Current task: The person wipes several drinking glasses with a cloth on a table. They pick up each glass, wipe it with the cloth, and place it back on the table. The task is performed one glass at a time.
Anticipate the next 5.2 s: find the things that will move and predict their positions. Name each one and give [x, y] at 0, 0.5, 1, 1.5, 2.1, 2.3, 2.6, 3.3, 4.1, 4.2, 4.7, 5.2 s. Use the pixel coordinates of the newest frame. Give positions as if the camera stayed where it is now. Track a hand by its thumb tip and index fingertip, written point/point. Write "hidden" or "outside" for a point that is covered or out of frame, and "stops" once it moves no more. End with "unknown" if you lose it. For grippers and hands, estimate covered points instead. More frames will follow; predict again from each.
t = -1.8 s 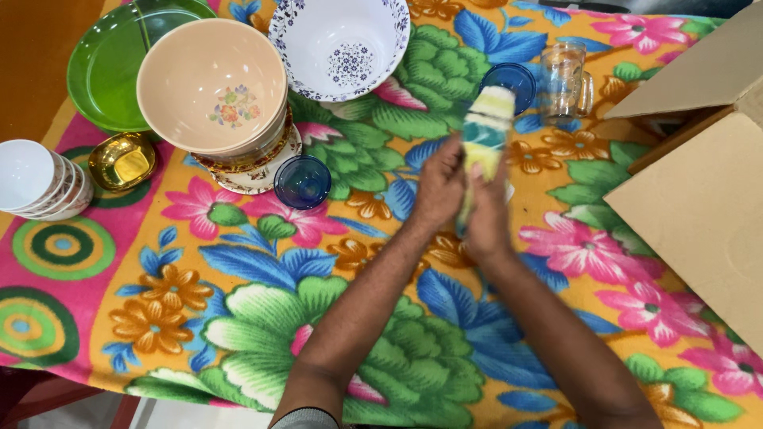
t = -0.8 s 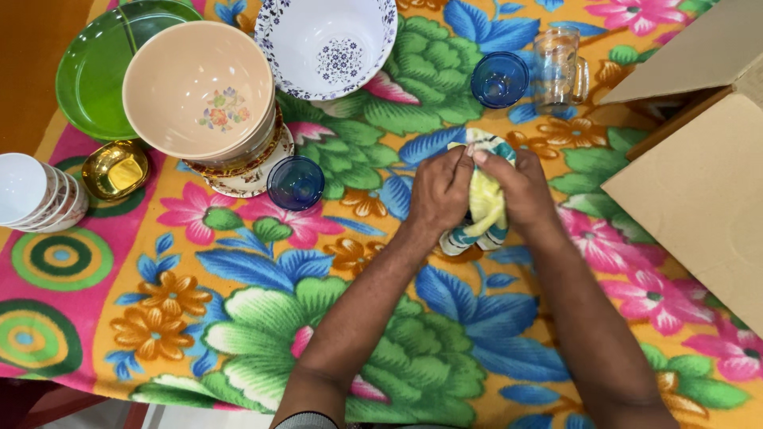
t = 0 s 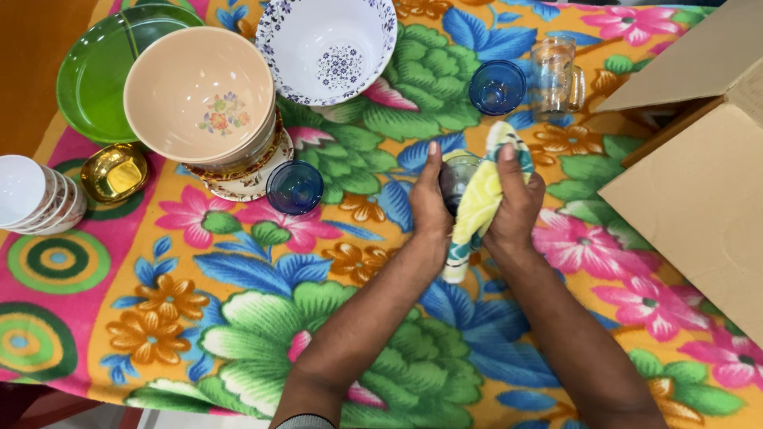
small blue glass cup: [459, 181] [503, 161] [503, 163] [504, 166] [495, 182] [499, 162] [502, 160] [507, 156] [481, 157] [482, 158] [484, 159] [435, 156]
yellow, white and teal cloth: [479, 199] [522, 172] [475, 158] [524, 181] [508, 166] [518, 178] [505, 174] [507, 203] [498, 132] [494, 134] [517, 160] [453, 156]
left hand: [434, 148]/[455, 160] [493, 160]/[502, 160] [438, 153]/[476, 140] [510, 199]/[520, 164] [513, 212]/[520, 176] [529, 211]/[529, 175] [526, 236]/[520, 174] [495, 169]/[480, 142] [495, 175]/[467, 132] [492, 180]/[467, 131] [495, 186]/[475, 129] [417, 130]/[451, 147]
right hand: [509, 149]/[493, 151] [557, 131]/[539, 134] [477, 175]/[481, 134] [556, 130]/[539, 131] [526, 136]/[513, 132] [541, 128]/[527, 136] [531, 137]/[518, 132] [522, 140]/[522, 146] [503, 144]/[489, 132] [489, 152]/[483, 135] [503, 152]/[508, 140] [448, 207]/[444, 154]

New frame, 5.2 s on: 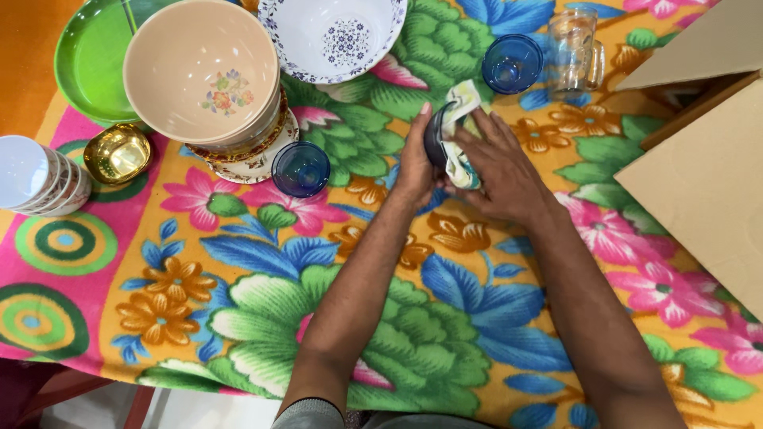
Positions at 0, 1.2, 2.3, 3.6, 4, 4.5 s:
small blue glass cup: [440, 137] [473, 148] hidden [530, 169] hidden hidden
yellow, white and teal cloth: [458, 137] [510, 169] [467, 131] [525, 152] [479, 130] [486, 169]
left hand: [421, 110]/[457, 127] [492, 182]/[464, 111] [487, 165]/[485, 140] [522, 182]/[535, 168] [481, 146]/[487, 129] [496, 151]/[493, 154]
right hand: [452, 191]/[448, 135] [497, 145]/[506, 127] [490, 151]/[486, 105] [545, 122]/[532, 111] [479, 143]/[511, 101] [498, 134]/[496, 111]

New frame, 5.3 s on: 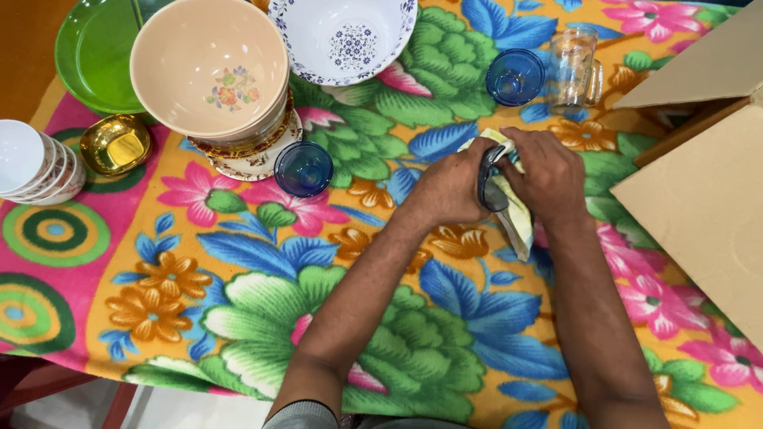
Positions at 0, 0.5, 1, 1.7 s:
small blue glass cup: [491, 179] [495, 184] [479, 188] [457, 149]
yellow, white and teal cloth: [508, 197] [503, 195] [494, 200] [476, 194]
left hand: [492, 203]/[490, 148] [493, 197]/[528, 130] [486, 207]/[489, 165] [457, 148]/[453, 139]
right hand: [498, 157]/[504, 134] [508, 148]/[506, 148] [500, 168]/[478, 152] [482, 161]/[481, 130]

